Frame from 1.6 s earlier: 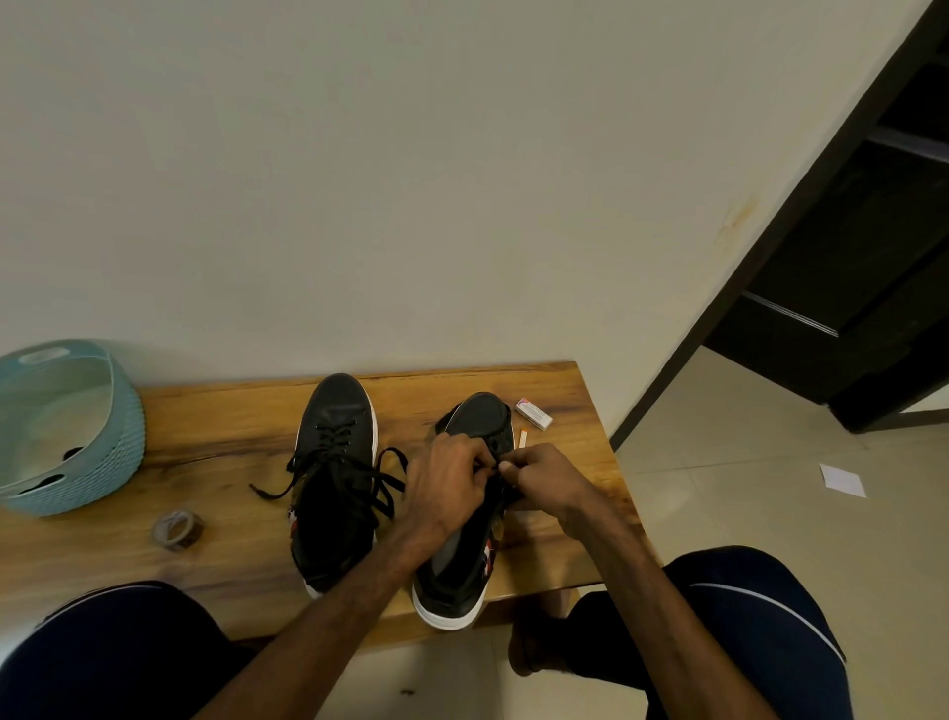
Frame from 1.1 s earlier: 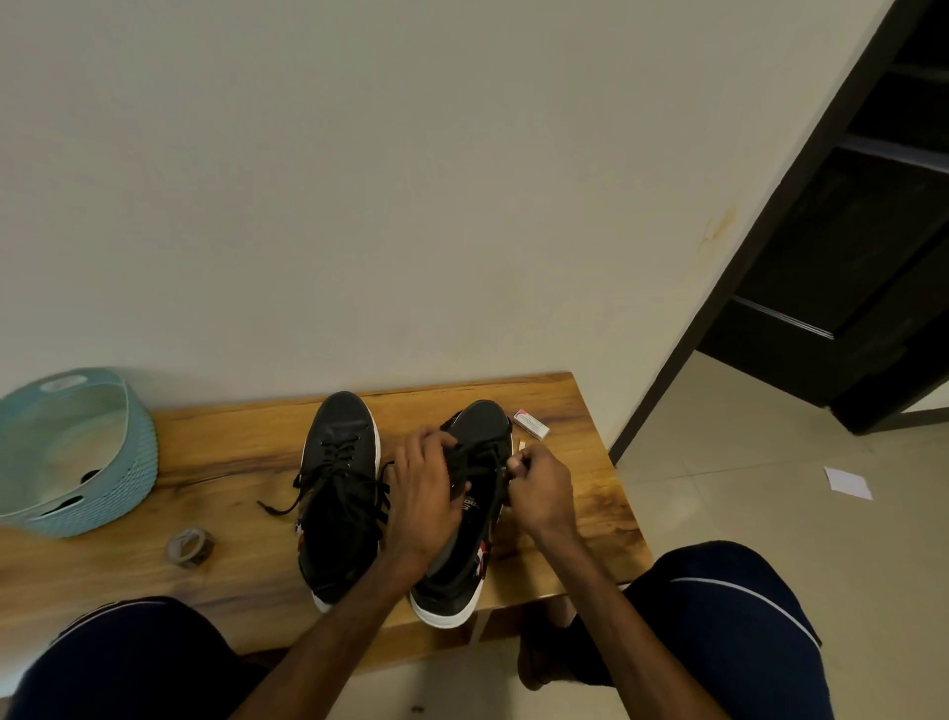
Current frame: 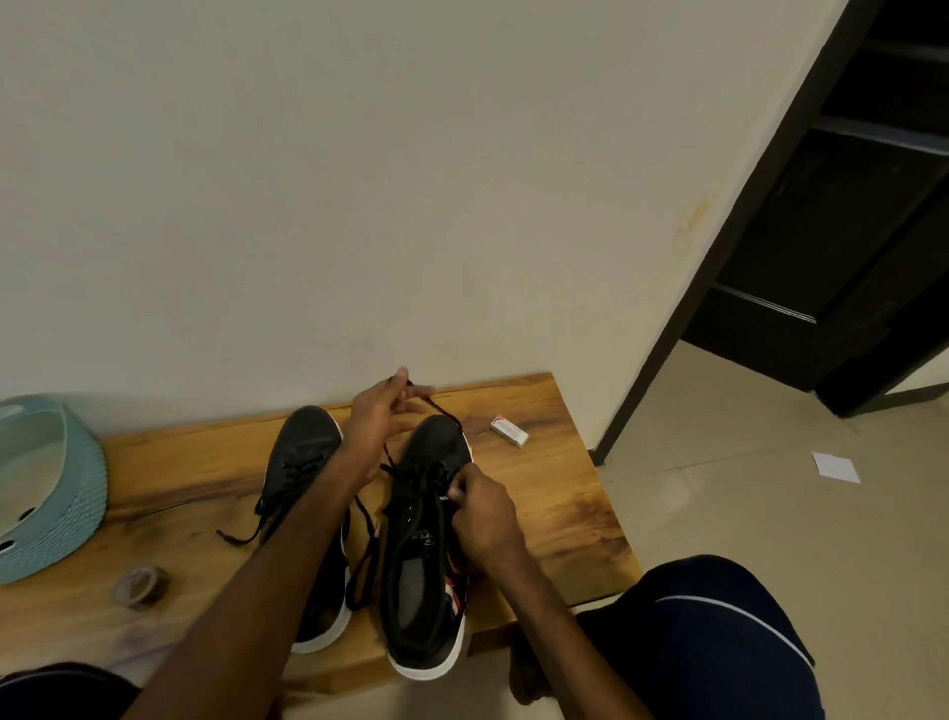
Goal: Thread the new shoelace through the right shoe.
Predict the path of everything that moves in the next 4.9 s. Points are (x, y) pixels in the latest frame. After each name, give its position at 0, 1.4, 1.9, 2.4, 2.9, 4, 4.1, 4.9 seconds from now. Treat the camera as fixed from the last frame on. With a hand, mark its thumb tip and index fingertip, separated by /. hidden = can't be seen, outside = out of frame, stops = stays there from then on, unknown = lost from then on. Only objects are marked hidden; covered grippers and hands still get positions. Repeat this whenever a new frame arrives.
black shoelace: (427, 453) (414, 447) (395, 468) (410, 480) (508, 461) (427, 501) (434, 503) (454, 514)
left hand: (410, 377)/(423, 402) (414, 393)/(407, 399) (384, 454)/(389, 474) (398, 511)/(361, 483) (393, 534)/(369, 503) (401, 529)/(363, 477) (411, 545)/(361, 486) (393, 505)/(380, 493)
right hand: (460, 496)/(451, 490) (504, 491)/(509, 443) (467, 474)/(453, 460) (457, 487)/(446, 486) (674, 356)/(666, 361) (437, 507)/(436, 501) (452, 504)/(451, 500) (466, 516)/(474, 507)

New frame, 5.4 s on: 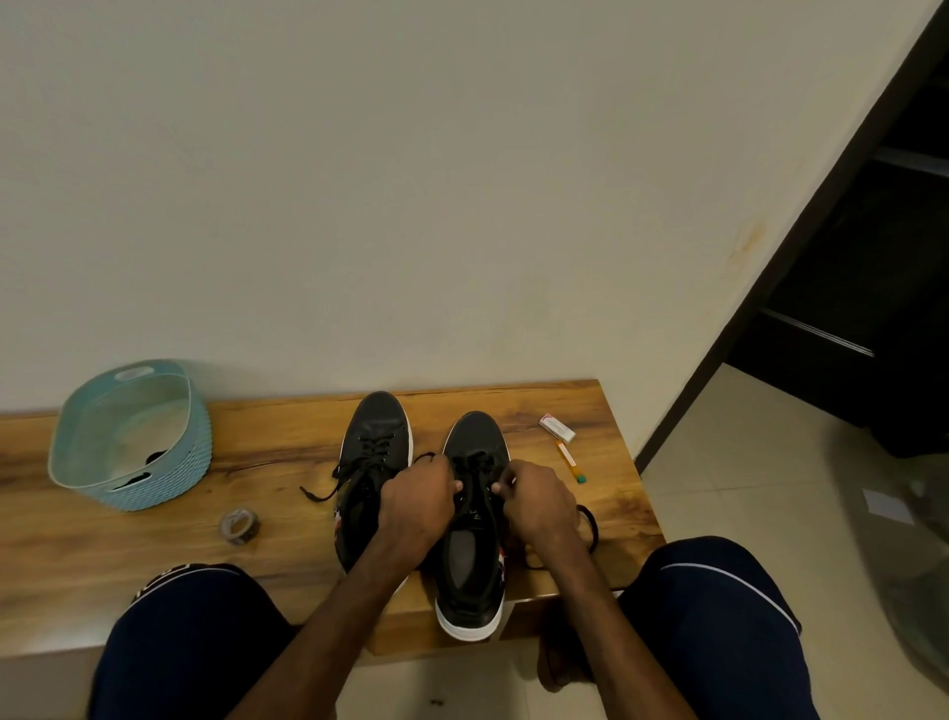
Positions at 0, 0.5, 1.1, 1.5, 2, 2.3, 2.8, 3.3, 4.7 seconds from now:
black shoelace: (501, 490) (524, 519) (524, 524) (491, 488) (560, 521) (564, 520) (566, 520) (566, 525) (461, 472)
left hand: (457, 472)/(447, 469) (451, 457)/(439, 454) (459, 492)/(457, 490) (446, 484)/(454, 493) (444, 483)/(453, 495) (444, 482)/(456, 488) (456, 491)/(455, 488) (456, 487)/(456, 490) (428, 444)/(440, 450)
right hand: (497, 483)/(501, 481) (531, 491)/(553, 481) (513, 471)/(508, 466) (476, 479)/(476, 480) (471, 479)/(478, 481) (468, 483)/(471, 486) (469, 492)/(470, 491) (473, 495)/(471, 494) (460, 482)/(473, 472)

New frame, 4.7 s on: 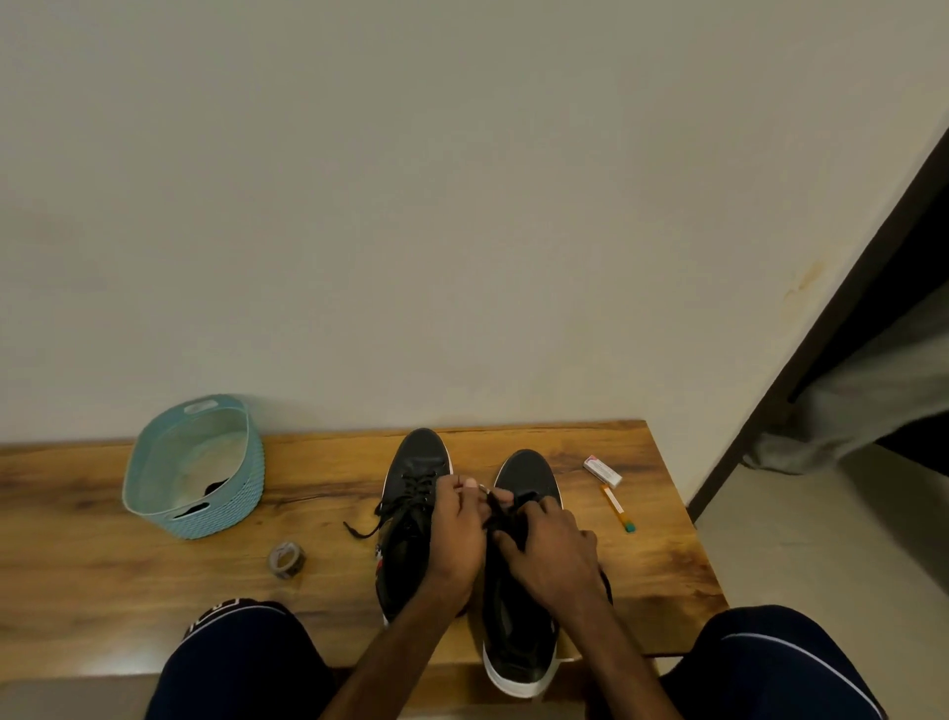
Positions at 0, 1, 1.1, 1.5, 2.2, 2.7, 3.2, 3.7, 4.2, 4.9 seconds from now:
black shoelace: (503, 514) (429, 509) (417, 519) (445, 565) (458, 543) (484, 482) (509, 516) (537, 517) (549, 527) (555, 527)
left hand: (469, 484)/(481, 491) (349, 404)/(339, 436) (329, 412)/(311, 448) (395, 465)/(386, 512) (422, 468)/(420, 498) (501, 528)/(484, 530) (516, 482)/(519, 473) (529, 510)/(537, 506) (548, 527)/(554, 519) (548, 525)/(544, 504)
right hand: (502, 524)/(515, 514) (502, 536)/(544, 490) (503, 536)/(546, 491) (492, 485)/(484, 478) (477, 489)/(479, 488) (527, 441)/(526, 440) (530, 492)/(526, 470) (550, 557)/(539, 536) (572, 561)/(556, 533) (563, 560)/(551, 527)

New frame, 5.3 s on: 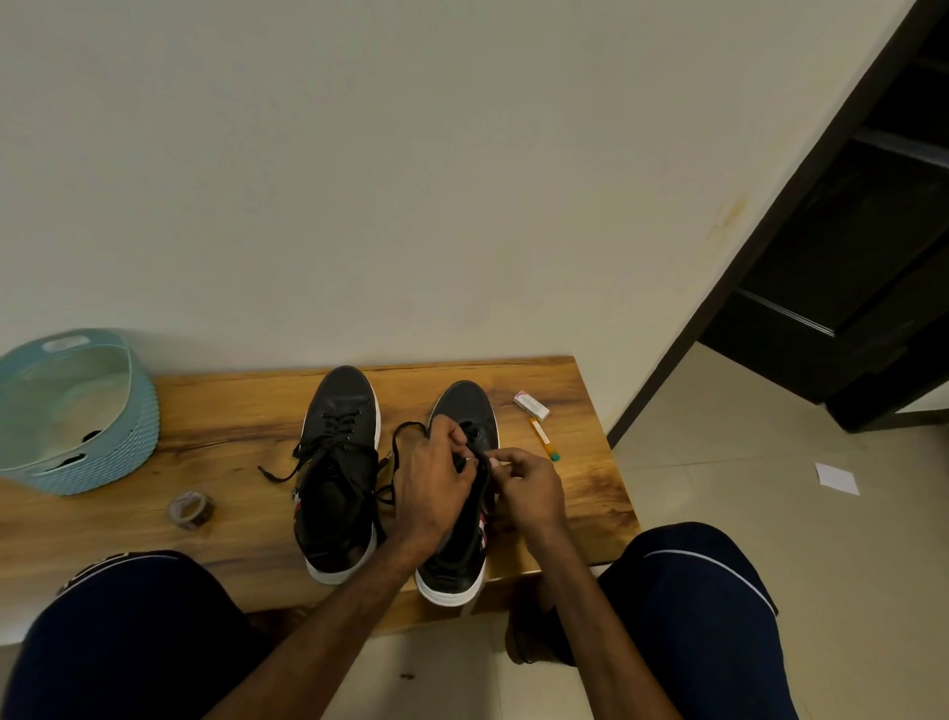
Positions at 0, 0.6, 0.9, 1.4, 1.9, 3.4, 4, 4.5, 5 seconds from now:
black shoelace: (476, 450) (461, 444) (462, 440) (458, 438) (456, 443) (462, 438) stops
left hand: (470, 456)/(459, 438) (452, 465)/(440, 450) (455, 459)/(440, 441) (455, 449)/(444, 439) (447, 454)/(438, 436) (453, 454)/(431, 448) (455, 444)/(442, 436) stops
right hand: (490, 462)/(478, 457) (469, 460)/(471, 459) (472, 457)/(477, 454) (462, 452)/(471, 454) (462, 464)/(463, 458) (475, 455)/(478, 453) (487, 445)/(478, 447) (486, 451)/(484, 450) (476, 458)/(471, 452)

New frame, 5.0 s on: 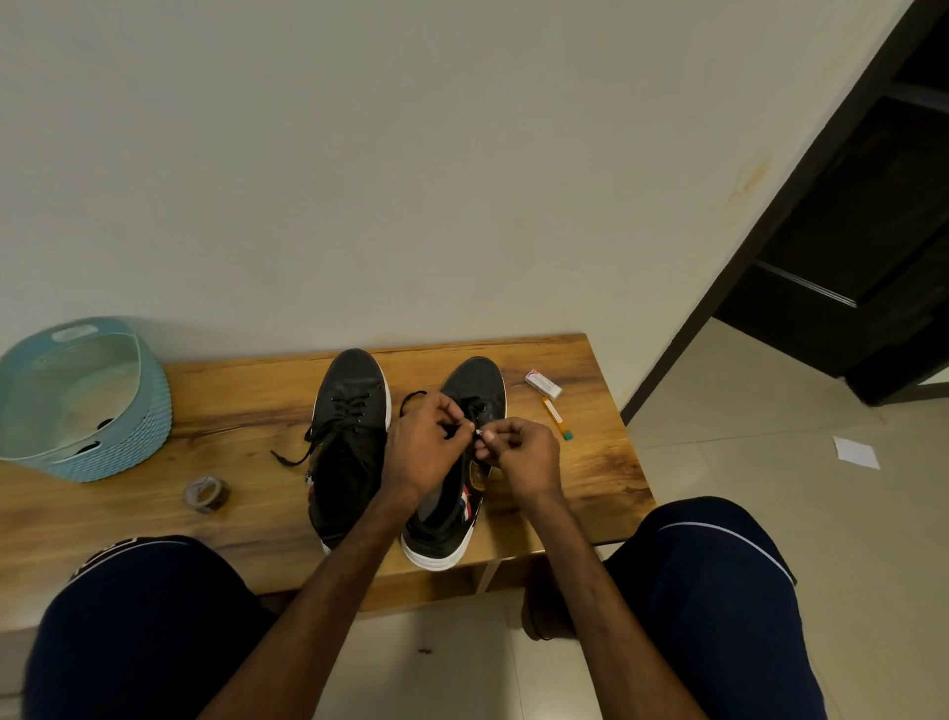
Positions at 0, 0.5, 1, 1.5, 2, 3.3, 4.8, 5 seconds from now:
black sneaker with white sole: (457, 466) (458, 466) (456, 465) (459, 467) (479, 474) stops
black shoelace: (476, 420) (475, 418) (471, 419) (527, 428) (536, 422) (559, 448) (463, 443) (461, 444)
left hand: (470, 422)/(458, 416) (469, 422)/(457, 415) (462, 435)/(434, 410) (429, 440)/(418, 432) (466, 465)/(447, 463) (466, 454)/(450, 446) (449, 446)/(457, 447) (448, 447)/(456, 444)
right hand: (489, 438)/(484, 432) (484, 431)/(482, 428) (503, 417)/(497, 441) (645, 404)/(633, 434) (634, 378)/(610, 392) (656, 466)/(657, 454) (470, 424)/(471, 439) (468, 441)/(464, 429)

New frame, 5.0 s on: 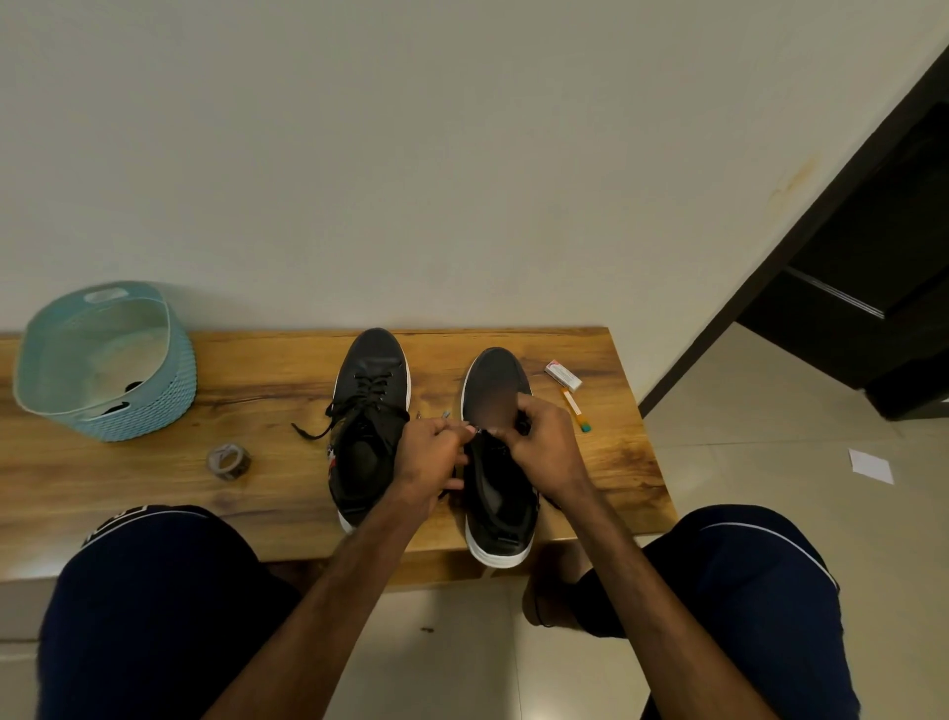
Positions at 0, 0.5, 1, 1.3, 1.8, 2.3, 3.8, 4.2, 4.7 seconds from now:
black sneaker with white sole: (498, 457) (498, 458) (498, 458) (500, 454) (504, 454) (512, 451) stops
black shoelace: (482, 429) (482, 432) (478, 431) (483, 431) (483, 436) (489, 421) (429, 467) (421, 443) (486, 383)
left hand: (468, 431)/(476, 429) (468, 431)/(476, 429) (466, 431)/(476, 422) (476, 428)/(477, 421) (472, 425)/(476, 427) (468, 436)/(472, 398) (363, 409)/(380, 420) (378, 378)/(394, 389) (459, 449)/(479, 440)
right hand: (489, 426)/(486, 414) (496, 432)/(495, 431) (492, 434)/(494, 431) (502, 431)/(500, 435) (483, 439)/(494, 416) (501, 442)/(509, 409) (431, 417)/(417, 411) (450, 387)/(445, 379) (525, 315)/(522, 309)

